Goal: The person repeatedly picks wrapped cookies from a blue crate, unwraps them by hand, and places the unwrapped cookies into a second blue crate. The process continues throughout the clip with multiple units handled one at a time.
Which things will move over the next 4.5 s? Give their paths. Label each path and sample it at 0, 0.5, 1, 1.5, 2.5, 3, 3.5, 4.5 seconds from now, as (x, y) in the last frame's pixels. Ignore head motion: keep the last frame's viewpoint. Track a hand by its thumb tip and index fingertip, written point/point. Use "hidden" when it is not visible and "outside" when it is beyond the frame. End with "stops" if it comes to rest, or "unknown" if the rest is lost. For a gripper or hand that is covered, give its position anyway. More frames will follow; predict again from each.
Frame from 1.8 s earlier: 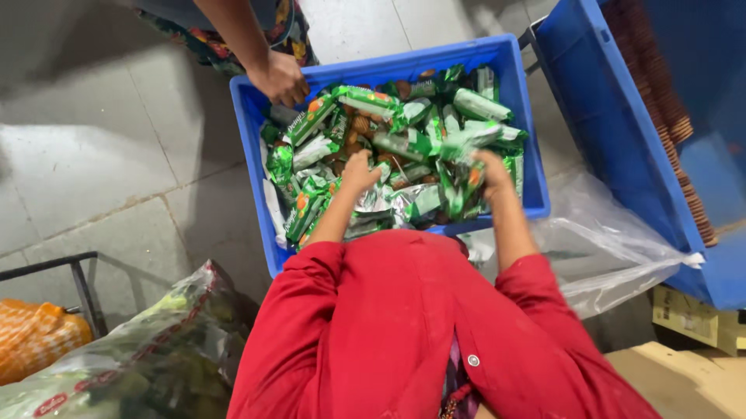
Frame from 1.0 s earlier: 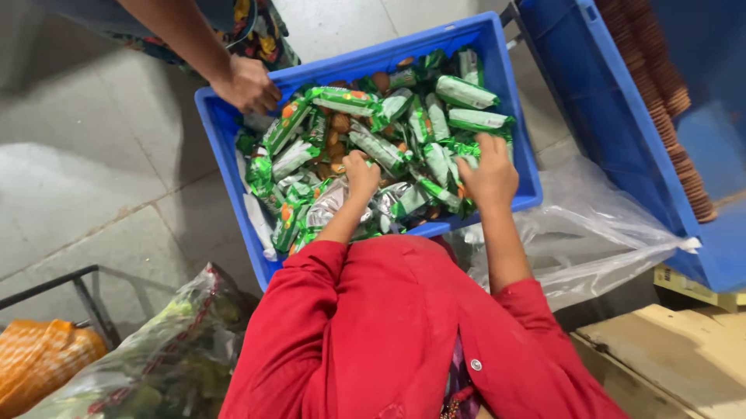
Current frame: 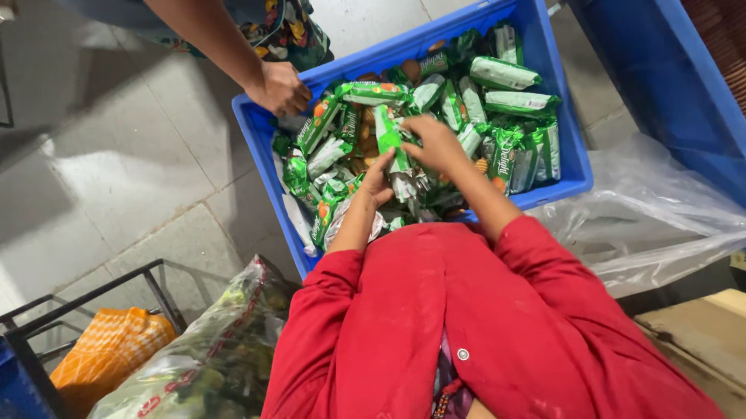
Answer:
stack of round brown cookies: hidden hidden hidden (406, 189) (397, 184) (404, 170) stops
left hand: (390, 151)/(401, 150) (379, 146)/(399, 148) (391, 152)/(403, 151) (395, 172)/(389, 172) (386, 183)/(380, 179) (394, 174)/(390, 171) (393, 184)/(388, 181) (383, 172)/(384, 176)
right hand: (404, 150)/(402, 127) (407, 175)/(412, 168) (414, 177)/(417, 174) (418, 174)/(420, 170) (416, 173)/(422, 163) (411, 160)/(415, 156) (409, 154)/(412, 148) (415, 191)/(395, 142)

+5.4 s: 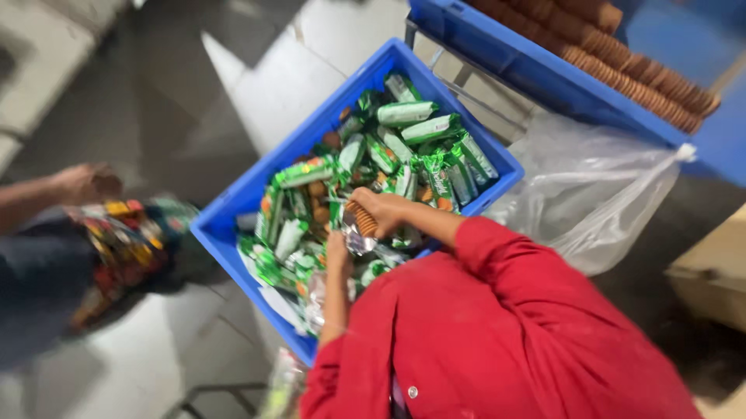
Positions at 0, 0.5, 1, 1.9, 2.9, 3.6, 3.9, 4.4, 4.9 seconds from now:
green cookie packet: (353, 235) (368, 225) (385, 228) (375, 230) (340, 259) hidden hidden hidden hidden
stack of round brown cookies: (362, 218) (656, 15) (636, 1) (667, 24) (586, 102) stops
green cookie packet: hidden hidden hidden hidden hidden hidden (394, 236) (351, 233) (362, 249)
torn green wrapper strip: hidden hidden hidden hidden hidden (379, 194) (392, 210) (441, 176) hidden
left hand: (340, 230)/(345, 233) (354, 228)/(358, 232) (384, 240)/(383, 247) (385, 236)/(382, 244) (334, 278)/(324, 270) (353, 216)/(388, 218) (367, 209)/(383, 206) (357, 242)/(346, 214) (373, 253)/(365, 224)
right hand: (374, 238)/(350, 202) (648, 62)/outside outside/(694, 7) (694, 25)/(679, 1) (396, 248)/(386, 230) (386, 219)/(381, 217) (412, 256)/(410, 257) (432, 218)/(446, 209) (356, 258)/(355, 245)

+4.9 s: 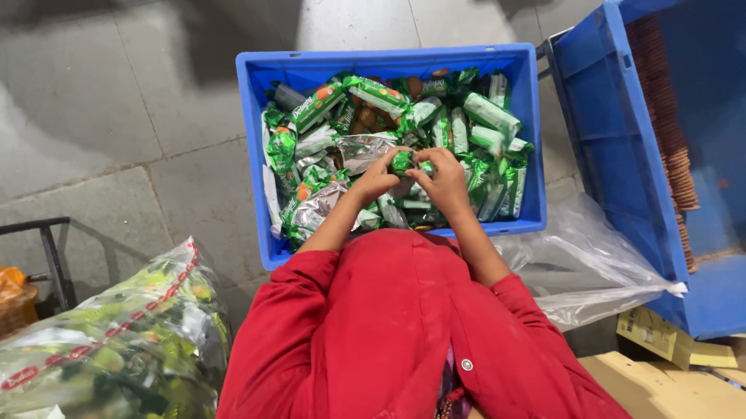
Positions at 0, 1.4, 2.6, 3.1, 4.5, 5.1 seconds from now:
green cookie packet: (403, 169) (406, 171) (412, 164) (400, 161) (380, 147) (403, 167)
left hand: (399, 182)/(411, 153) (409, 184)/(409, 158) (420, 182)/(412, 151) (399, 140)/(405, 136) (381, 139)/(370, 135) (376, 132)/(387, 140)
right hand: (407, 169)/(416, 157) (421, 163)/(423, 162) (428, 157)/(427, 171) (431, 139)/(427, 153) (392, 162)/(399, 165) (423, 153)/(423, 159)

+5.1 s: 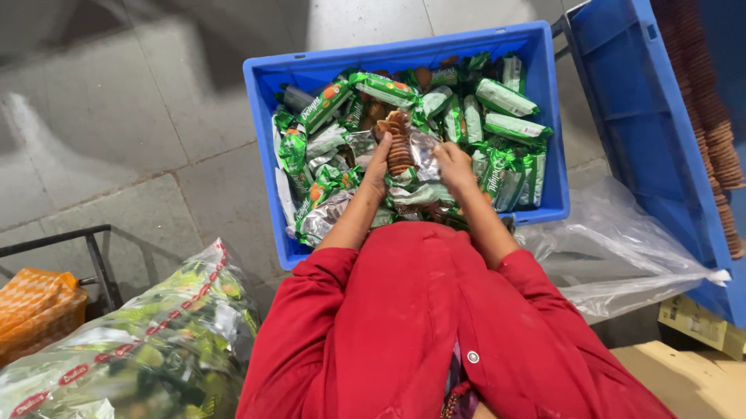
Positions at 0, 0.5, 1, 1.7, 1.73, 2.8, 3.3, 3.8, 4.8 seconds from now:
green cookie packet: (417, 163) (407, 187) (417, 182) hidden hidden hidden hidden hidden hidden
stack of round brown cookies: (397, 145) (402, 152) (409, 168) (419, 190) stops
bunch of empty green and silver wrappers: hidden hidden hidden (389, 148) (384, 141) (414, 171) (434, 81) (412, 131) (280, 209)
crumpled silver and green wrapper: hidden hidden hidden hidden hidden hidden (299, 287) (341, 265) (341, 265)
left hand: (386, 131)/(399, 138) (393, 147)/(404, 138) (417, 175)/(384, 130) (381, 146)/(382, 138) (376, 145)/(377, 138) (421, 184)/(406, 162) (343, 237)/(301, 216) (293, 239)/(288, 242) (293, 264)/(286, 265)
right hand: (436, 146)/(437, 152) (408, 177)/(415, 130) (438, 171)/(443, 156) (431, 199)/(433, 184) (434, 194)/(436, 179) (416, 183)/(410, 173) (414, 89)/(408, 68) (416, 127)/(411, 118) (266, 202)/(259, 199)

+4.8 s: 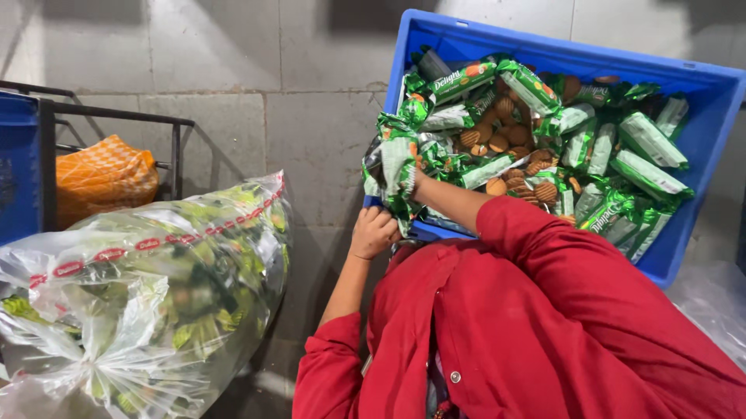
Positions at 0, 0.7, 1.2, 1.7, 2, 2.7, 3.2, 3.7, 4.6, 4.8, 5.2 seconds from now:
bunch of empty green and silver wrappers: (394, 166) (620, 148) (652, 175) (646, 166) (619, 176) (624, 171) (656, 236) outside outside outside outside
white printed paper sheet: hidden (524, 92) (568, 100) (568, 100) (568, 100) (562, 89) (564, 83) outside outside outside outside
crumpled silver and green wrapper: (433, 240) (433, 240) (433, 240) (433, 240) (427, 244) (408, 260) (575, 178) hidden hidden hidden hidden
clear plastic bag: (711, 308) (711, 308) (711, 308) (711, 308) (711, 308) (711, 308) (711, 308) (711, 308) outside outside outside
left hand: (398, 226)/(393, 225) (377, 217)/(371, 211) (388, 208)/(393, 193) (397, 229)/(396, 232) (394, 228)/(398, 229) (400, 291)/(396, 282) (585, 206)/(583, 195) (693, 309)/(678, 305) outside outside outside
right hand: (383, 156)/(376, 150) (594, 126)/(582, 123) (623, 139)/(614, 130) (649, 129)/(625, 144) (614, 144)/(593, 155) (578, 151)/(566, 150) (564, 205)/(555, 193) (690, 322)/(684, 309) (676, 378)/(688, 376) (661, 385)/(680, 384) outside

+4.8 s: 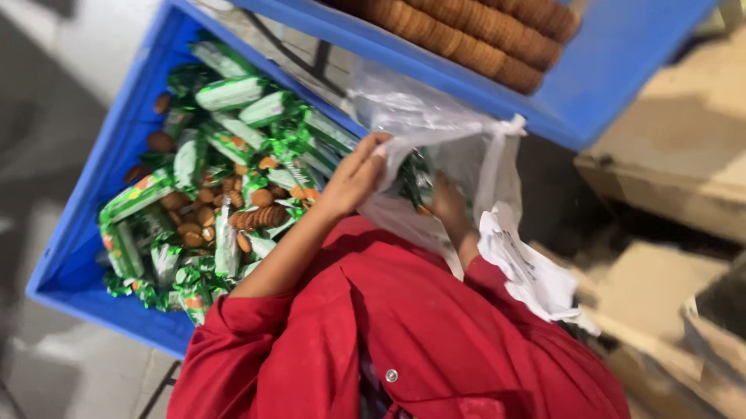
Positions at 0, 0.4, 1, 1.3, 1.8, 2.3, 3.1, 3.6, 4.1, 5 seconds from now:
stack of round brown cookies: (259, 218) (259, 218) (259, 218) (252, 216) (239, 214) (246, 206) hidden hidden hidden hidden
bunch of empty green and silver wrappers: (416, 177) (434, 181) hidden hidden hidden hidden hidden hidden hidden hidden
white printed paper sheet: (530, 274) (555, 232) hidden hidden hidden hidden hidden hidden hidden hidden
green cookie packet: (225, 242) (225, 242) (225, 242) (217, 231) (195, 246) (210, 241) (210, 242) (214, 245) (212, 238) (190, 186)
clear plastic bag: (443, 157) (443, 173) (367, 135) stops
left hand: (385, 150)/(396, 140) (392, 186)/(389, 158) (234, 241)/(195, 231) (238, 257)/(210, 246) (220, 257)/(189, 252) (232, 255)/(204, 245) (230, 254)/(202, 249) (231, 253)/(204, 252) (251, 274)/(221, 264) (204, 195)/(182, 188)
right hand: (421, 182)/(431, 161) (528, 199)/(525, 194) (257, 171)/(248, 176) (222, 221)/(191, 202) (251, 209)/(209, 227) (236, 201)/(211, 199) (263, 228)/(244, 223) (261, 212)/(261, 208) (223, 147)/(228, 146) (445, 152)/(458, 142)

